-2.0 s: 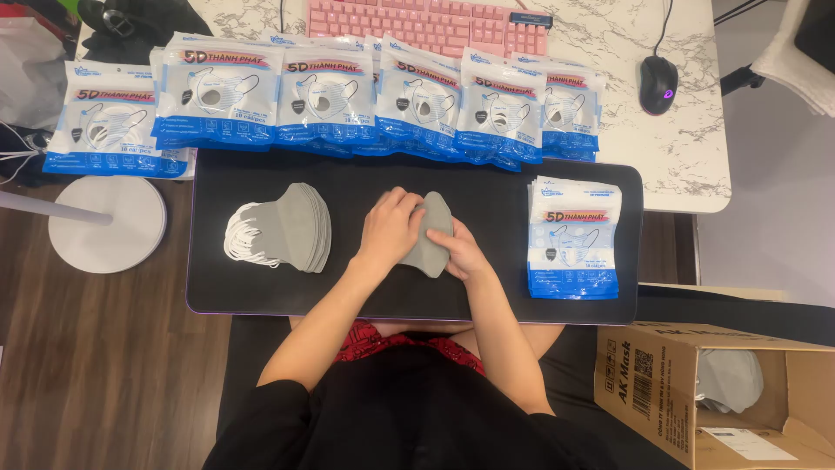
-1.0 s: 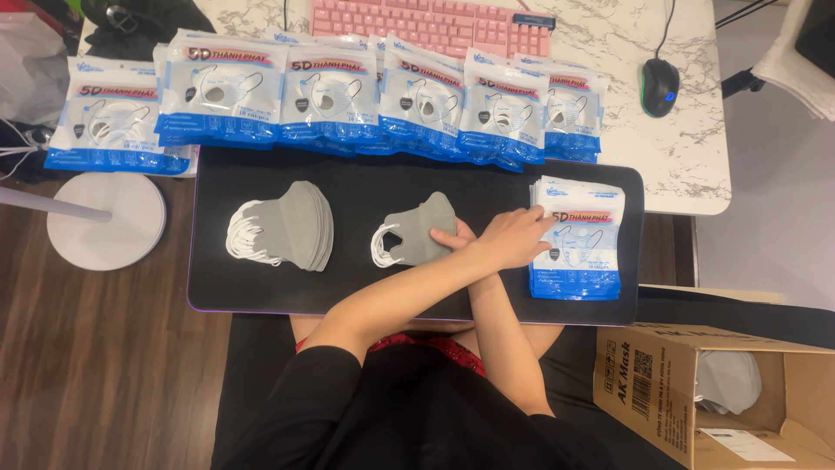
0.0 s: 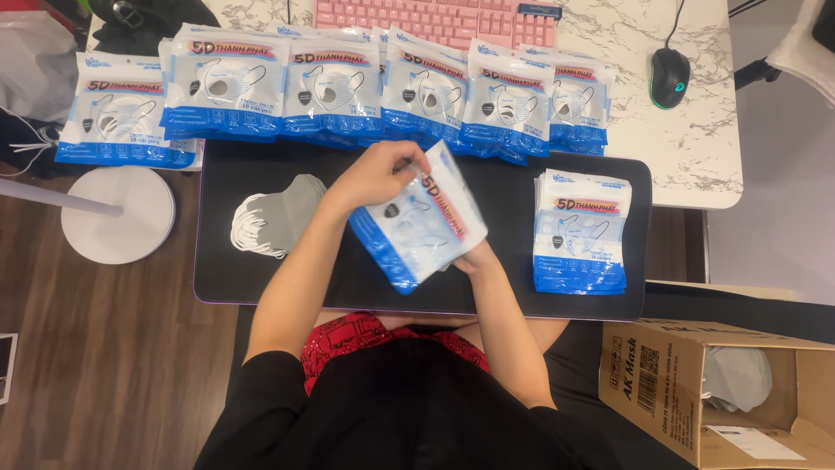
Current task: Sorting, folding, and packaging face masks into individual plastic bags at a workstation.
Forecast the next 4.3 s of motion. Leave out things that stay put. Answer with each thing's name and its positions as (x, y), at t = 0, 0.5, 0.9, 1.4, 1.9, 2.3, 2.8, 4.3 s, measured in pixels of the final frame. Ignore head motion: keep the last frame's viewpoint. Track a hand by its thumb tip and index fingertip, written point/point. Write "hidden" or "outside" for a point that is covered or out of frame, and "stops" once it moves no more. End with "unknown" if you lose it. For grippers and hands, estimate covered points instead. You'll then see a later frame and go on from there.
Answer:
blue and white plastic mask bag: (419, 218) (382, 237) (373, 218) (365, 225) (380, 223) (390, 220) (397, 206) (421, 237)
left hand: (412, 174)/(428, 171) (444, 233)/(427, 204) (401, 239)/(419, 199) (404, 233)/(412, 231) (412, 244)/(425, 241) (424, 246)/(445, 220) (423, 246)/(438, 219) (454, 277)/(469, 265)
right hand: (433, 229)/(433, 212) (431, 235)/(434, 222) (434, 237)/(434, 225) (439, 247)/(439, 234) (432, 245)/(440, 227) (433, 242)/(451, 225) (434, 243)/(439, 241) (449, 244)/(457, 239)

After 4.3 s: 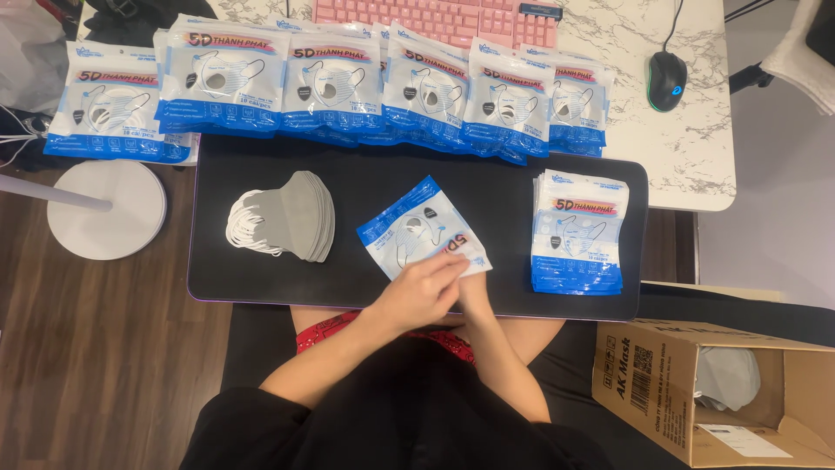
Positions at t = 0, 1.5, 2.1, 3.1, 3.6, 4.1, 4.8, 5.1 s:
blue and white plastic mask bag: (423, 235) (435, 229) (438, 244) (431, 245) (434, 253) (436, 256) (395, 245) (75, 63)
left hand: (456, 276)/(470, 264) (419, 242)/(396, 210) (406, 223)/(409, 217) (408, 238)/(405, 240) (420, 247)/(419, 247) (430, 256)/(424, 260) (382, 257)/(377, 240) (84, 93)/(61, 77)
right hand: (450, 243)/(457, 238) (427, 264)/(439, 245) (475, 227)/(473, 225) (471, 239)/(475, 242) (451, 250)/(456, 254) (432, 251)/(433, 259) (462, 241)/(473, 215) (464, 239)/(473, 214)

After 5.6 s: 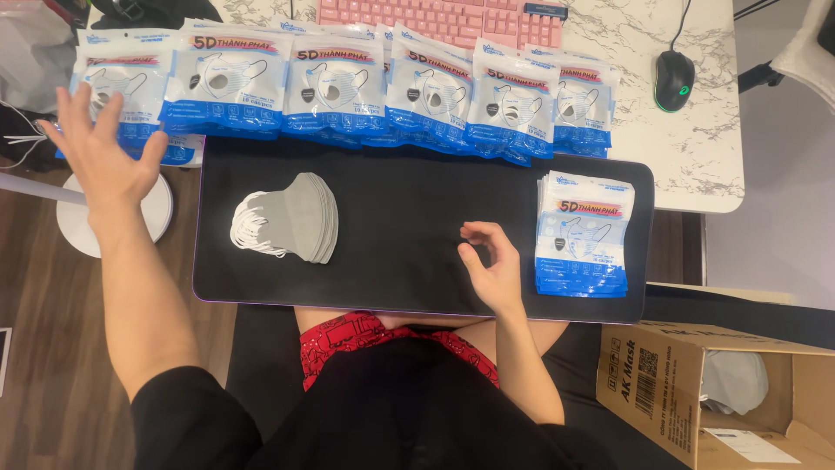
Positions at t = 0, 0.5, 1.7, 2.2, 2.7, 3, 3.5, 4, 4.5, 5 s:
stack of gray face masks: (292, 215) (292, 215) (426, 232) (428, 231) (429, 230) (429, 230) (426, 231) (426, 232) (437, 225) (429, 231)
gray face mask: hidden hidden (307, 215) (307, 215) (307, 215) (307, 215) (307, 215) (308, 215) (422, 244) (425, 232)
left hand: (161, 133)/(124, 96) (315, 223)/(282, 180) (412, 204)/(407, 186) (307, 191)/(305, 178) (292, 195)/(304, 180) (299, 193)/(298, 180) (297, 195)/(292, 192) (294, 207)/(287, 211) (418, 215)/(421, 204) (420, 207)/(420, 200)
right hand: (462, 244)/(464, 228) (451, 224)/(427, 213) (427, 228)/(418, 205) (448, 215)/(418, 195) (447, 213)/(415, 194) (449, 215)/(417, 194) (445, 217)/(417, 196) (434, 221)/(417, 198) (434, 217)/(421, 203) (441, 212)/(420, 206)

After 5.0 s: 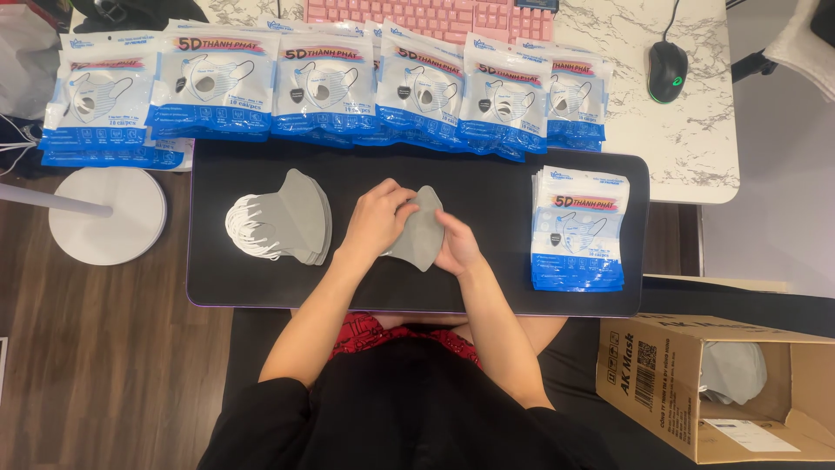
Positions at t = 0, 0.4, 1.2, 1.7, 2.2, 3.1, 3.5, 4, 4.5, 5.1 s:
gray face mask: (284, 214) (284, 214) (284, 214) (284, 214) (284, 214) (295, 217) (396, 245) (420, 231) (422, 232) hidden
left hand: (413, 204)/(413, 197) (415, 206)/(415, 200) (413, 211)/(415, 205) (409, 212)/(409, 207) (281, 189)/(282, 176) (276, 201)/(268, 204) (384, 224)/(391, 207) (408, 209)/(410, 199) (409, 210)/(411, 200) (334, 189)/(330, 173)
right hand: (435, 208)/(414, 203) (423, 228)/(413, 213) (420, 231)/(409, 215) (419, 233)/(410, 220) (420, 226)/(408, 211) (419, 224)/(408, 209) (424, 230)/(416, 218) (446, 203)/(418, 201) (423, 228)/(415, 212) (414, 225)/(411, 209)

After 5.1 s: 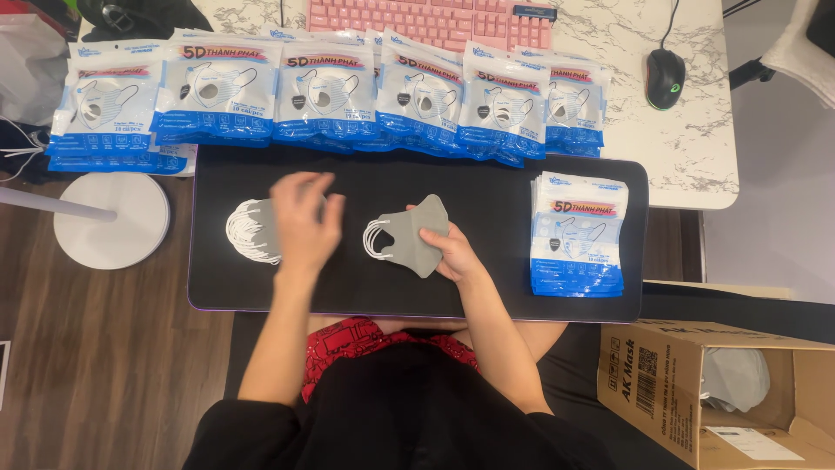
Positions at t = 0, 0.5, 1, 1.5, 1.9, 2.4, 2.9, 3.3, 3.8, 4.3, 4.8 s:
gray face mask: (290, 222) (290, 222) (299, 222) (317, 226) (413, 240) (420, 238) (422, 238) hidden hidden hidden hidden
left hand: (335, 194)/(331, 178) (289, 202)/(286, 188) (288, 201)/(285, 200) (295, 208)/(294, 210) (403, 221)/(407, 210) (408, 214)/(412, 208) (417, 221)/(410, 207) (402, 217)/(401, 204) (288, 200)/(281, 184) (300, 204)/(289, 192) (281, 204)/(276, 204)
right hand: (414, 230)/(410, 214) (415, 232)/(411, 217) (418, 235)/(408, 212) (421, 233)/(414, 214) (417, 238)/(415, 223) (446, 209)/(417, 210) (422, 231)/(414, 221) (418, 230)/(411, 215) (414, 231)/(406, 215) (415, 230)/(408, 214) (422, 232)/(414, 213)

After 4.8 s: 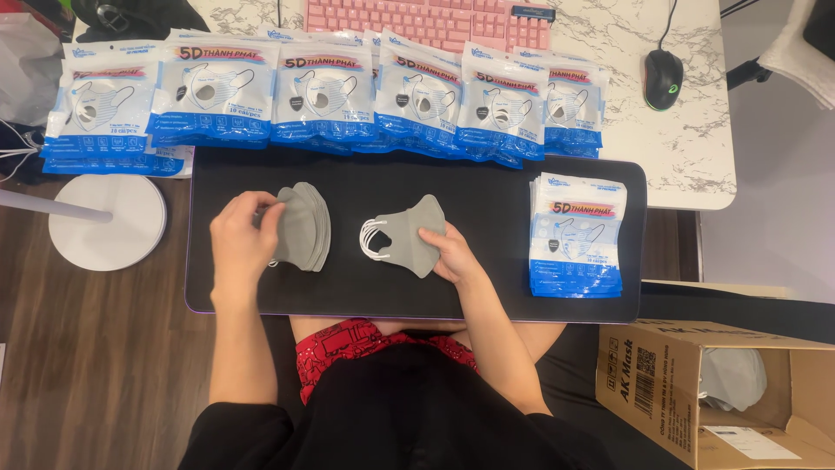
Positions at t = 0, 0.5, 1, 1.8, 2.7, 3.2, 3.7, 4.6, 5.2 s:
gray face mask: (294, 226) (404, 246) (420, 238) (420, 237) hidden hidden hidden hidden hidden
gray face mask: hidden (290, 226) (290, 226) (290, 226) (290, 226) (299, 227) (390, 247) (420, 239) (420, 240)
left hand: (278, 205)/(273, 205) (408, 220)/(408, 205) (419, 212)/(417, 203) (410, 211)/(408, 206) (305, 205)/(291, 189) (286, 201)/(279, 206) (376, 225)/(380, 210) (413, 214)/(414, 204) (410, 215)/(411, 206)

